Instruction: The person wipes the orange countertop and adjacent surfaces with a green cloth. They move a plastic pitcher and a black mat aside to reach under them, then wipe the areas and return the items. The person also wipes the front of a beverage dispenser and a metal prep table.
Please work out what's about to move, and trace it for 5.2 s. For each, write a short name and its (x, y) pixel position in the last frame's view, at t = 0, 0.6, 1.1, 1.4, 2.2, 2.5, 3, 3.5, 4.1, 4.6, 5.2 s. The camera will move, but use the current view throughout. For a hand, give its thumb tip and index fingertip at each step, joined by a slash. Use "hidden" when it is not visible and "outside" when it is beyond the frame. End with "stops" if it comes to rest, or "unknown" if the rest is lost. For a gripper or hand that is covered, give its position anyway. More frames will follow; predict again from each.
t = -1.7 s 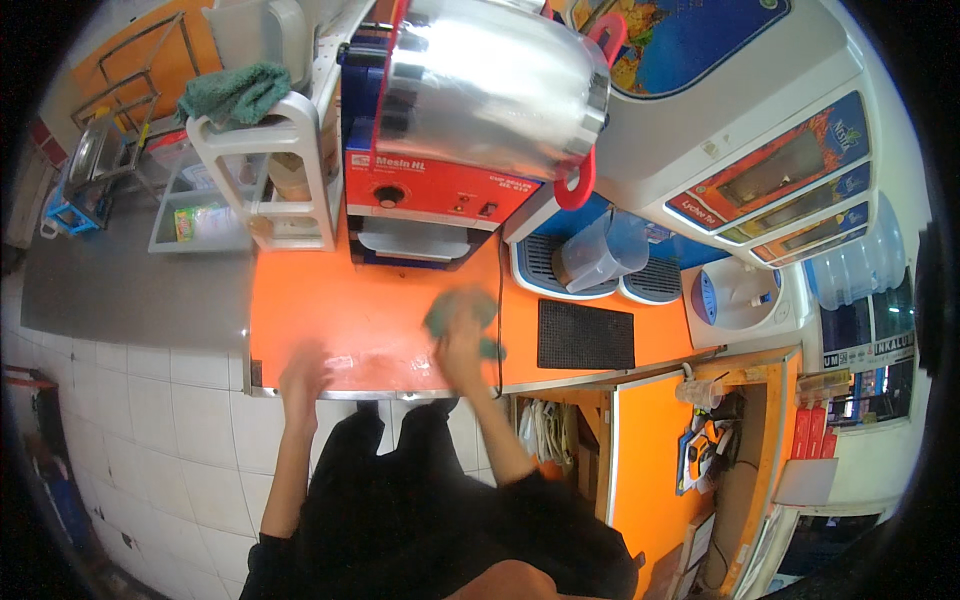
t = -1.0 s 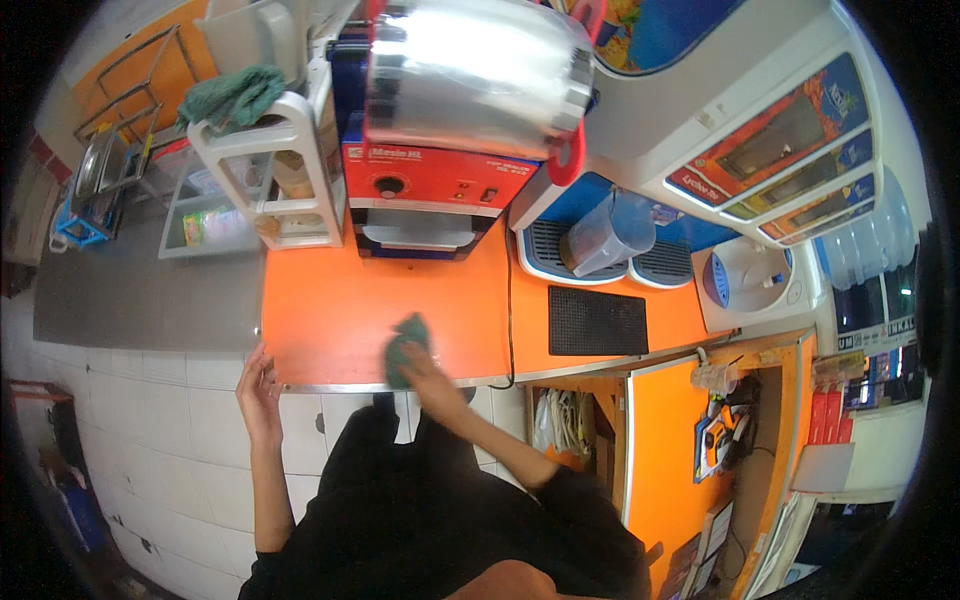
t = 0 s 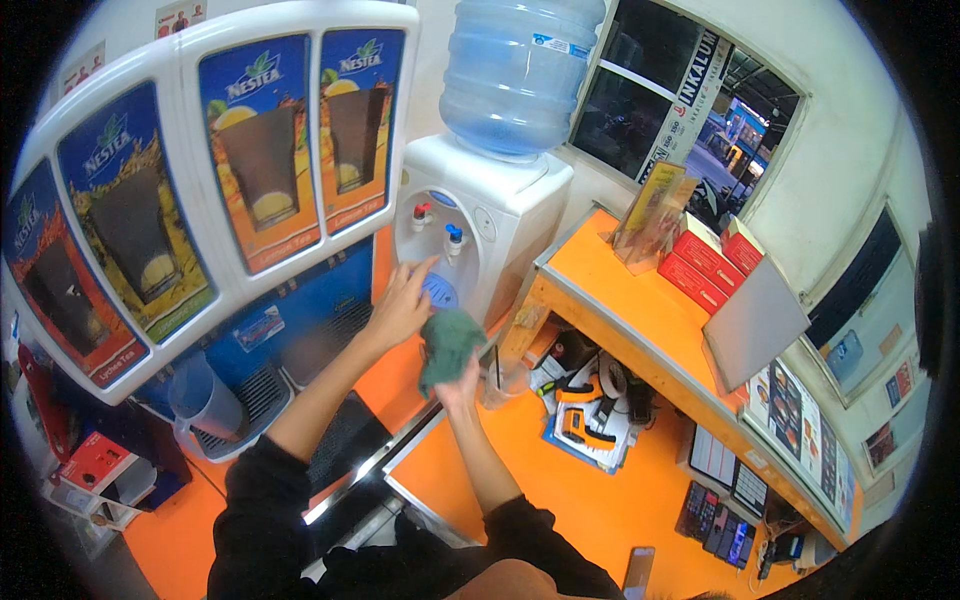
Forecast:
green wiping cloth: (450, 348) (447, 279) (450, 287) (394, 392) (209, 528) (253, 498) (257, 519) (238, 555) (220, 496) (212, 506) (207, 480)
left hand: (422, 292)/(433, 260) (426, 271)/(449, 237) (414, 303)/(420, 247) (305, 490)/(280, 453) unknown
right hand: (470, 339)/(454, 323) (462, 280)/(452, 266) (469, 280)/(453, 267) (410, 380)/(382, 375) (207, 562)/(198, 540) (236, 505)/(242, 481) (245, 532)/(245, 506) (234, 571)/(230, 543) (210, 511)/(213, 489) (207, 509)/(209, 495) (207, 499)/(204, 484)

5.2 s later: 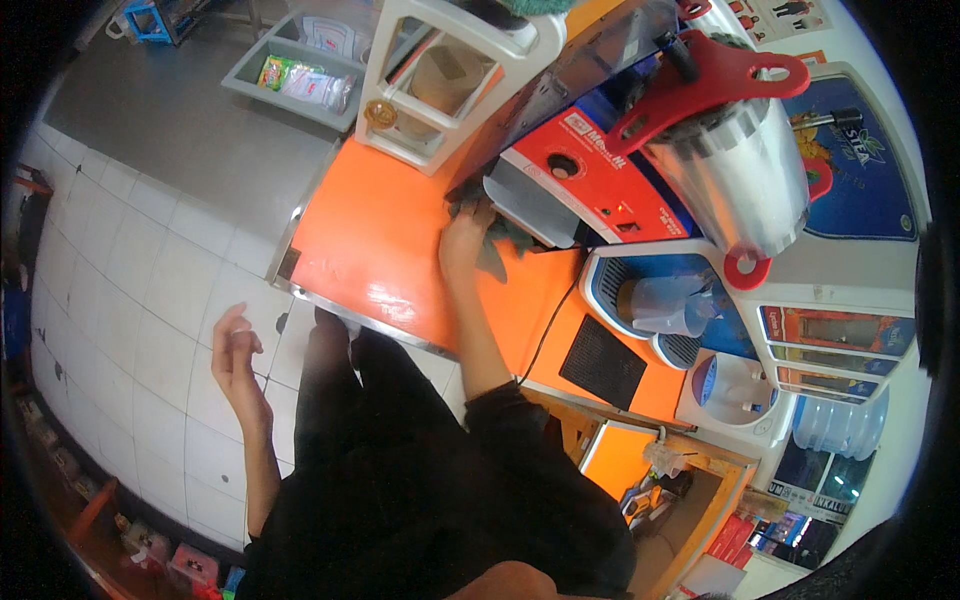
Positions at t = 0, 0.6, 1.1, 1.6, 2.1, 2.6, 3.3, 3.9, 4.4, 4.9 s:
green wiping cloth: (492, 232) (510, 238) (489, 230) (513, 243) (491, 223) (508, 237) (491, 222) (513, 242) (453, 263) (466, 243)
left hand: (244, 332)/(245, 310) (213, 320)/(219, 301) (188, 295)/(195, 275) (183, 300)/(189, 278) (194, 297)/(201, 278) (202, 287)/(210, 267) (200, 289)/(207, 268) (192, 301)/(197, 277) (190, 273)/(200, 256) (179, 253)/(189, 237)
right hand: (467, 238)/(479, 225) (493, 242)/(498, 228) (478, 229)/(488, 213) (503, 232)/(503, 222) (470, 223)/(472, 214) (493, 230)/(493, 225) (468, 235)/(476, 204) (484, 232)/(496, 218) (424, 290)/(442, 262) (433, 244)/(448, 226)

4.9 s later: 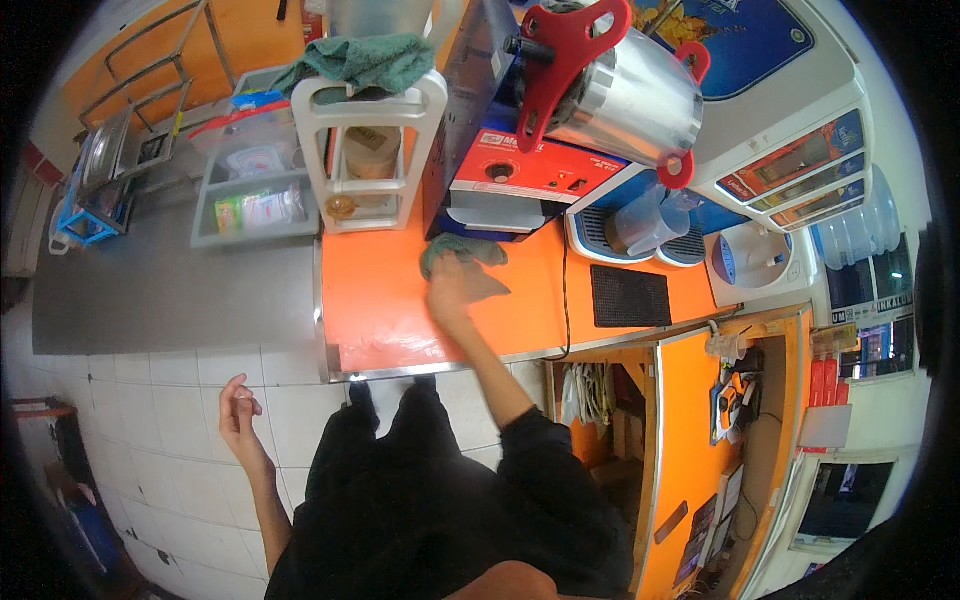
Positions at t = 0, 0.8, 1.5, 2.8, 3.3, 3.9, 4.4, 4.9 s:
green wiping cloth: (463, 262) (419, 262) (472, 314) (383, 318) (364, 330) (404, 318) (360, 297) (443, 266)
left hand: (243, 395)/(243, 378) (228, 387)/(231, 372) (223, 395)/(227, 379) (376, 355)/(362, 319) (362, 376)/(343, 338) (415, 371)/(406, 333) (353, 329)/(337, 293) (449, 291)/(437, 258)
right hand: (438, 278)/(442, 257) (397, 274)/(402, 256) (442, 336)/(452, 309) (374, 379)/(370, 350) (357, 394)/(352, 366) (407, 387)/(402, 369) (351, 350)/(345, 328) (434, 314)/(435, 285)

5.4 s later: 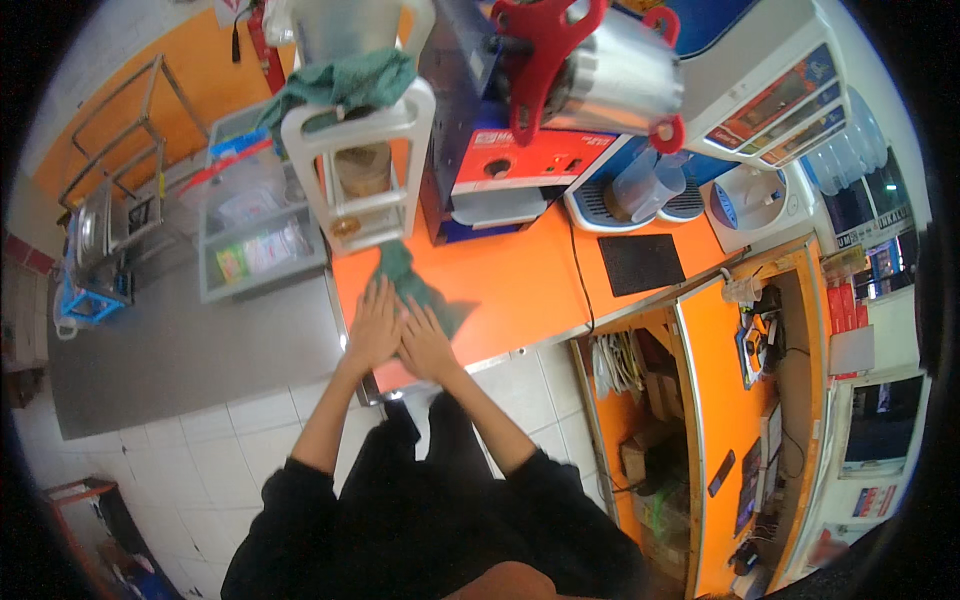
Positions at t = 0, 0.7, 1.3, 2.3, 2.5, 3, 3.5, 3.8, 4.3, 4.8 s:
green wiping cloth: (411, 294) (379, 281) (367, 281) (558, 314) (547, 306) (248, 329) (307, 308) (219, 336) (283, 312) (255, 332)
left hand: (401, 315)/(386, 284) (319, 219)/(292, 203) (323, 213)/(308, 201) (334, 233)/(317, 216) (296, 245)/(280, 218) (168, 380)/(162, 367) (162, 382)/(158, 366) (174, 368)/(172, 353) (172, 381)/(171, 365) (201, 328)/(202, 309)
right hand: (395, 344)/(396, 312) (395, 292)/(393, 272) (369, 299)/(371, 277) (535, 333)/(553, 317) (515, 337)/(534, 327) (234, 368)/(237, 342) (287, 303)/(307, 288) (250, 332)/(247, 322) (257, 332)/(253, 300) (239, 367)/(234, 340)

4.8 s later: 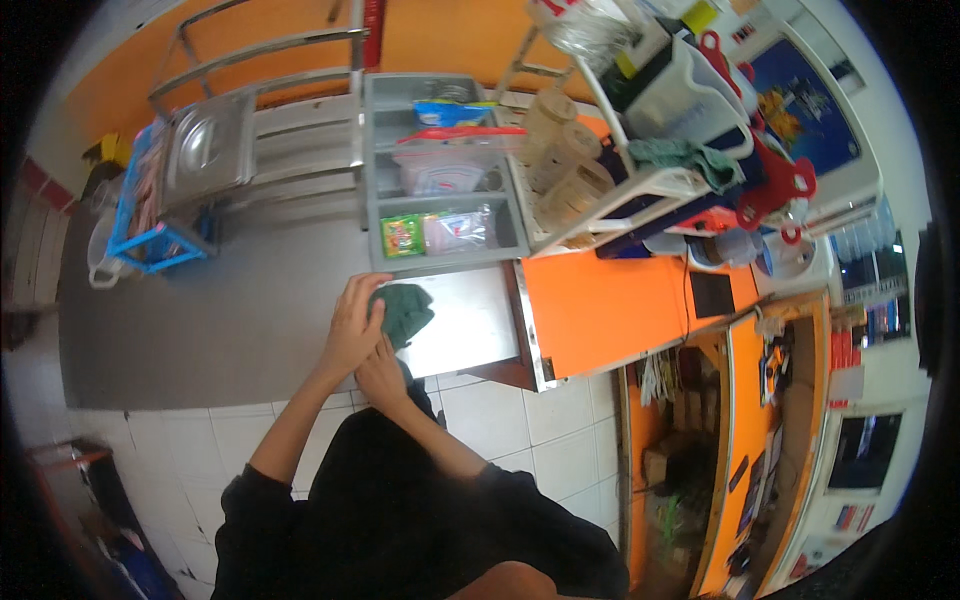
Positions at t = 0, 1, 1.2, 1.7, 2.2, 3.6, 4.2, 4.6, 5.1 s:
green wiping cloth: (401, 313) (443, 342) (438, 338) (487, 319) (482, 302) (363, 332) (490, 328) (501, 334) (238, 360)
gray compartment tray with packets: (438, 177) (438, 177) (447, 177) (451, 173) (458, 170) (450, 172) (445, 179) (437, 188) (437, 188)
left hand: (371, 303)/(376, 282) (426, 276)/(430, 251) (427, 271)/(428, 251) (428, 259)/(428, 242) (429, 247)/(433, 231) (426, 260)/(426, 244) (423, 283)/(427, 257) (300, 304)/(295, 276) (176, 344)/(174, 323)
right hand: (372, 349)/(372, 319) (462, 343)/(465, 319) (415, 353)/(418, 321) (480, 333)/(492, 305) (468, 305)/(482, 286) (340, 334)/(339, 310) (474, 359)/(475, 328) (490, 339)/(503, 314) (244, 375)/(230, 354)

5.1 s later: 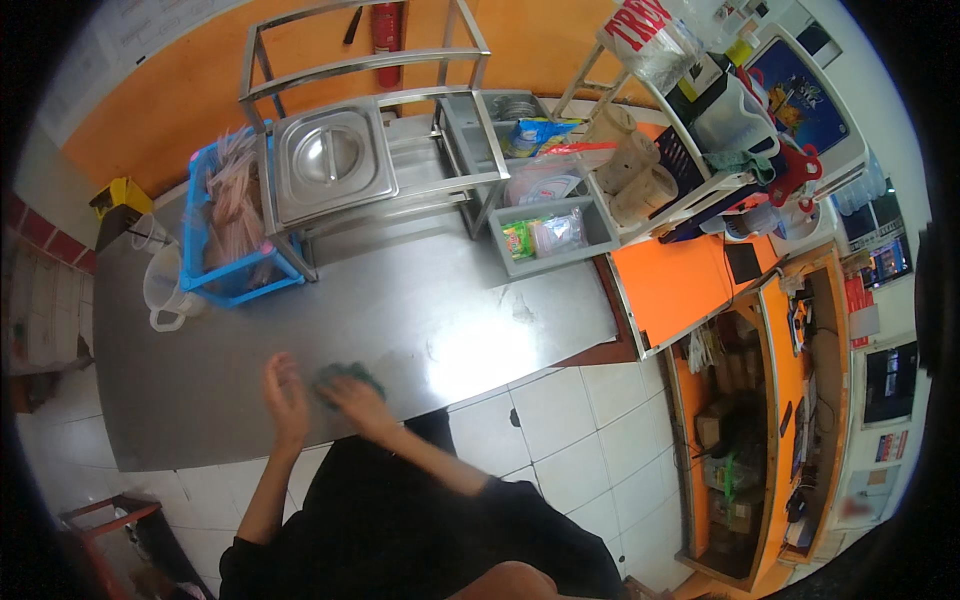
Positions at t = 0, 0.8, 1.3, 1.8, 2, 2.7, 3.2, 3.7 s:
green wiping cloth: (346, 384) (471, 284) (446, 242) (443, 199) (446, 175) (450, 180) (432, 166) (354, 171)
left hand: (289, 376)/(283, 353) (261, 367)/(254, 352) (305, 337)/(288, 322) (253, 416)/(240, 404) (253, 421)/(240, 411) (255, 420)/(243, 413) (239, 436)/(238, 427) (259, 426)/(247, 415)
right hand: (354, 399)/(337, 378) (447, 306)/(451, 279) (440, 259)/(456, 226) (441, 223)/(464, 197) (438, 194)/(457, 173) (444, 218)/(458, 200) (410, 173)/(446, 160) (358, 190)/(375, 181)

